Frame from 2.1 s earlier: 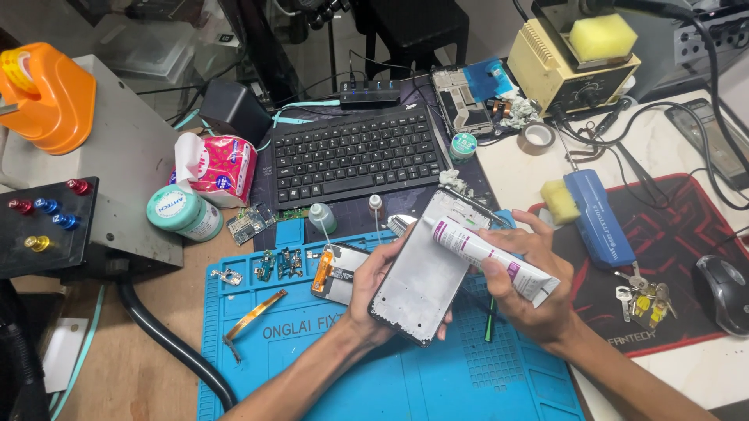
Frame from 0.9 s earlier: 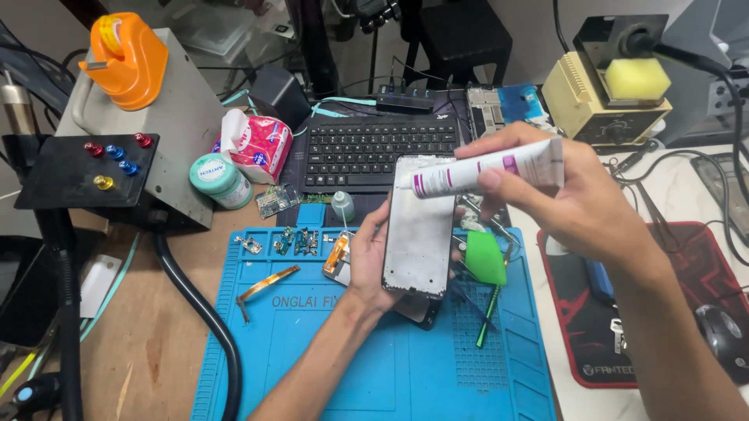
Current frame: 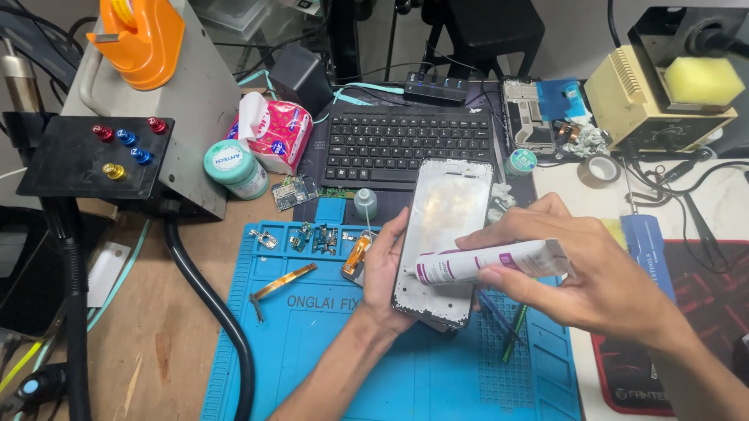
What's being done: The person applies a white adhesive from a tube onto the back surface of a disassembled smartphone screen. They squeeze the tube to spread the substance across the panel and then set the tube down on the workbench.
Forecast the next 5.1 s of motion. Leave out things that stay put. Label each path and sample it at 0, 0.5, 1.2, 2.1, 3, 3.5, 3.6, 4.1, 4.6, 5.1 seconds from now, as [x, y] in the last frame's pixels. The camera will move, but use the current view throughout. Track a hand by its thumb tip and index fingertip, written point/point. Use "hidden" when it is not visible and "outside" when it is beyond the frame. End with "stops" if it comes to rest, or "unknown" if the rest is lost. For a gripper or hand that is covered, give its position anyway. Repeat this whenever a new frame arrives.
white and purple adhesive tube: [489, 262] [480, 262] [479, 257] [480, 258] [505, 218] stops
left hand: [410, 209]/[466, 207] [409, 209]/[474, 211] [409, 211]/[467, 213] [410, 212]/[468, 212] [414, 214]/[478, 221] [419, 216]/[485, 225] stops
right hand: [483, 278]/[461, 252] [473, 277]/[453, 250] [472, 270]/[454, 246] [470, 272]/[456, 249] [498, 220]/[489, 199] [496, 219]/[489, 198] [497, 218]/[490, 197] [498, 217]/[491, 196] [496, 220]/[489, 202] [494, 223]/[489, 203]

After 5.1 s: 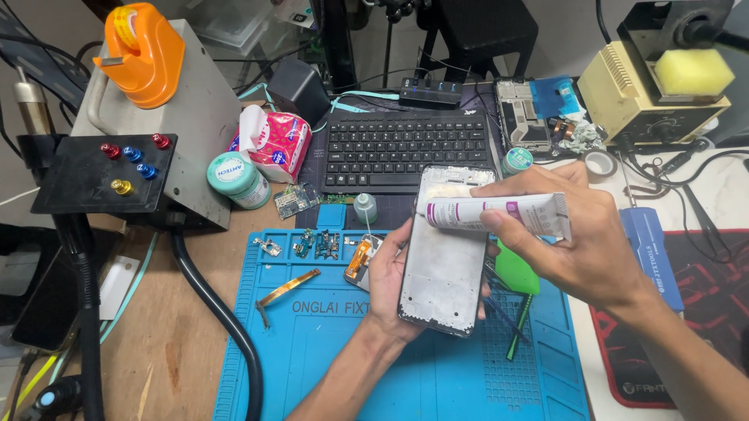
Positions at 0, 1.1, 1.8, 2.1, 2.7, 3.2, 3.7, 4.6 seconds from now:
white and purple adhesive tube: [496, 214] [495, 216] [493, 220] [493, 220] [493, 224] [492, 225] stops
right hand: [486, 220]/[480, 201] [486, 222]/[478, 204] [484, 226]/[475, 208] [484, 225]/[474, 209] [483, 230]/[472, 212] [483, 232]/[472, 213] stops

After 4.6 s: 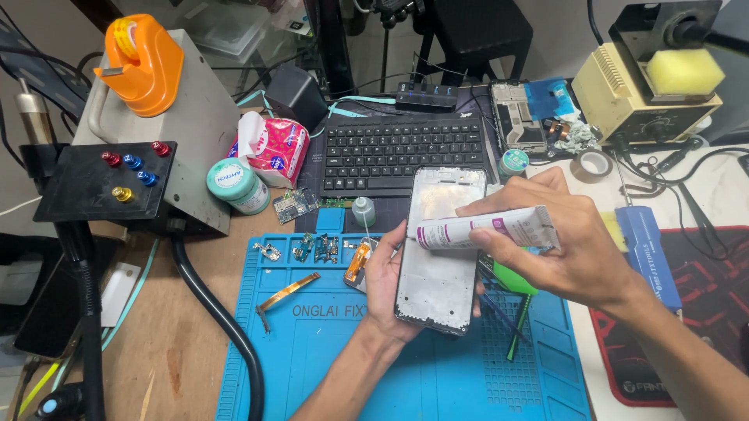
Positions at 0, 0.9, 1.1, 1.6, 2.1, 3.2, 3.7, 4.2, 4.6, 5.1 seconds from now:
white and purple adhesive tube: [485, 230] [484, 233] [483, 235] [482, 239] [479, 243] [475, 255] [475, 257] [479, 248] [483, 241] [485, 236]
right hand: [475, 237]/[462, 217] [474, 239]/[462, 221] [471, 243]/[460, 226] [470, 246]/[458, 227] [467, 251]/[457, 233] [464, 266]/[453, 247] [463, 268]/[450, 250] [469, 257]/[455, 238] [471, 250]/[460, 229] [473, 243]/[463, 223]

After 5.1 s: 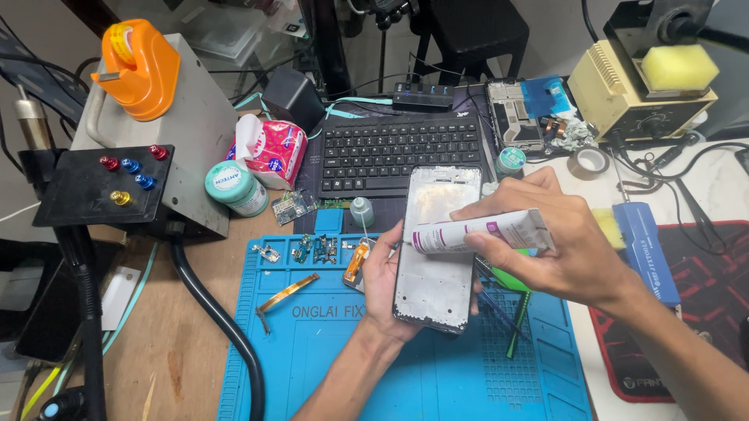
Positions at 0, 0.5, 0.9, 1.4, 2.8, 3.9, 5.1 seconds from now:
white and purple adhesive tube: [480, 234] [481, 232] [482, 228] [481, 229] [493, 212] [491, 216] [602, 211]
phone frame with silver panel: [437, 249] [437, 250] [437, 250] [437, 250] [440, 251] [441, 251] [518, 310]
left hand: [408, 221]/[468, 229] [410, 222]/[469, 228] [409, 221]/[467, 225] [409, 221]/[466, 227] [411, 223]/[475, 228] [410, 225]/[477, 231] [531, 287]/[527, 262]
right hand: [468, 242]/[458, 222] [470, 240]/[459, 218] [473, 233]/[461, 213] [471, 234]/[460, 215] [487, 215]/[478, 197] [485, 216]/[474, 205] [594, 248]/[584, 204]

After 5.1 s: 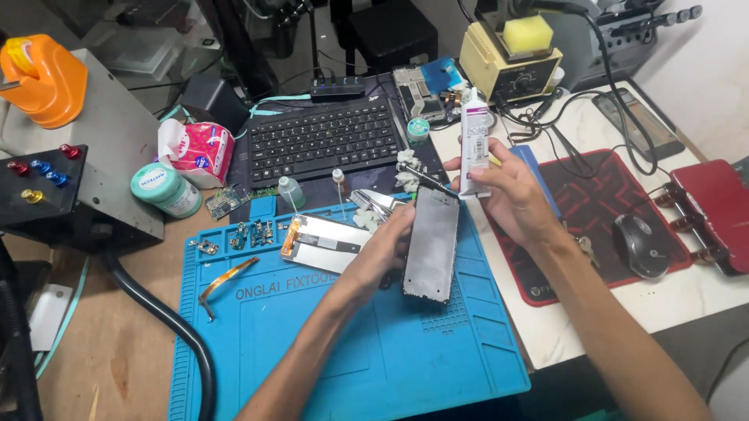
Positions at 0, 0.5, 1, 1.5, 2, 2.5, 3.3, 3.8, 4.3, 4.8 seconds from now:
white and purple adhesive tube: [474, 143] [443, 182] [375, 197] [363, 192] [363, 195] [369, 197] [389, 206] [394, 201] [385, 199] [359, 189]
phone frame with silver panel: [432, 243] [439, 259] stops
crumpled tissue: [407, 171] [407, 171] [407, 171] [408, 167] [414, 167] [416, 165] [410, 176] [408, 177] [440, 161] [431, 142]
left hand: [417, 204]/[427, 197] [416, 216]/[416, 199] [391, 196]/[394, 184] [378, 196]/[382, 193] [381, 197]/[386, 193] [385, 200]/[388, 198] [398, 219]/[397, 211] [399, 217]/[391, 203] [396, 213]/[388, 195] [375, 196]/[376, 193]
right hand: [472, 172]/[464, 142] [442, 193]/[431, 175] [427, 181]/[420, 165] [416, 184]/[415, 180] [428, 157]/[425, 153] [427, 155]/[422, 157] [415, 181]/[414, 175] [416, 182]/[415, 180] [444, 144]/[440, 149] [422, 166]/[410, 137]

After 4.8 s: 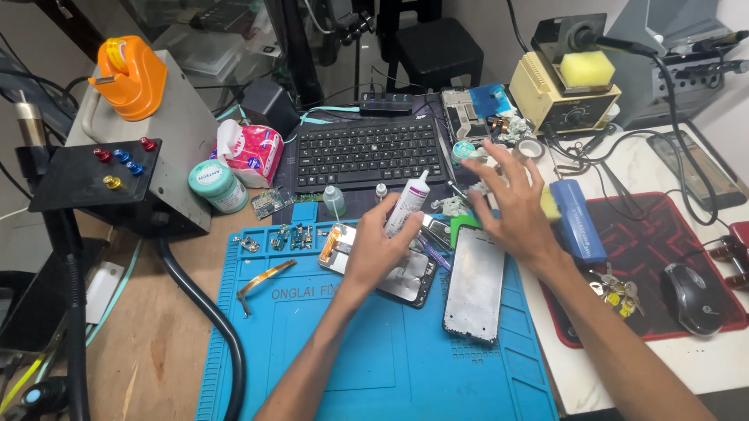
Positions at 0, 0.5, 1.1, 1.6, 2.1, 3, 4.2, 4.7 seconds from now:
white and purple adhesive tube: [407, 207] [408, 208] [411, 208] [429, 215] [432, 221] [432, 227] [434, 225] [436, 217]
small black tube cap: hidden hidden [449, 200] [477, 182] [485, 201] [490, 210] hidden hidden
left hand: [423, 216]/[423, 213] [423, 216]/[423, 211] [428, 218]/[425, 210] [437, 225]/[432, 204] [435, 235]/[433, 201] [434, 236]/[433, 203] [432, 240]/[435, 212] [426, 231]/[435, 204]
right hand: [471, 191]/[462, 162] [446, 215]/[438, 212] [444, 207]/[444, 194] [486, 182]/[485, 176] [495, 196]/[497, 190] [498, 209]/[499, 204] [462, 200]/[472, 236] [460, 199]/[466, 231]

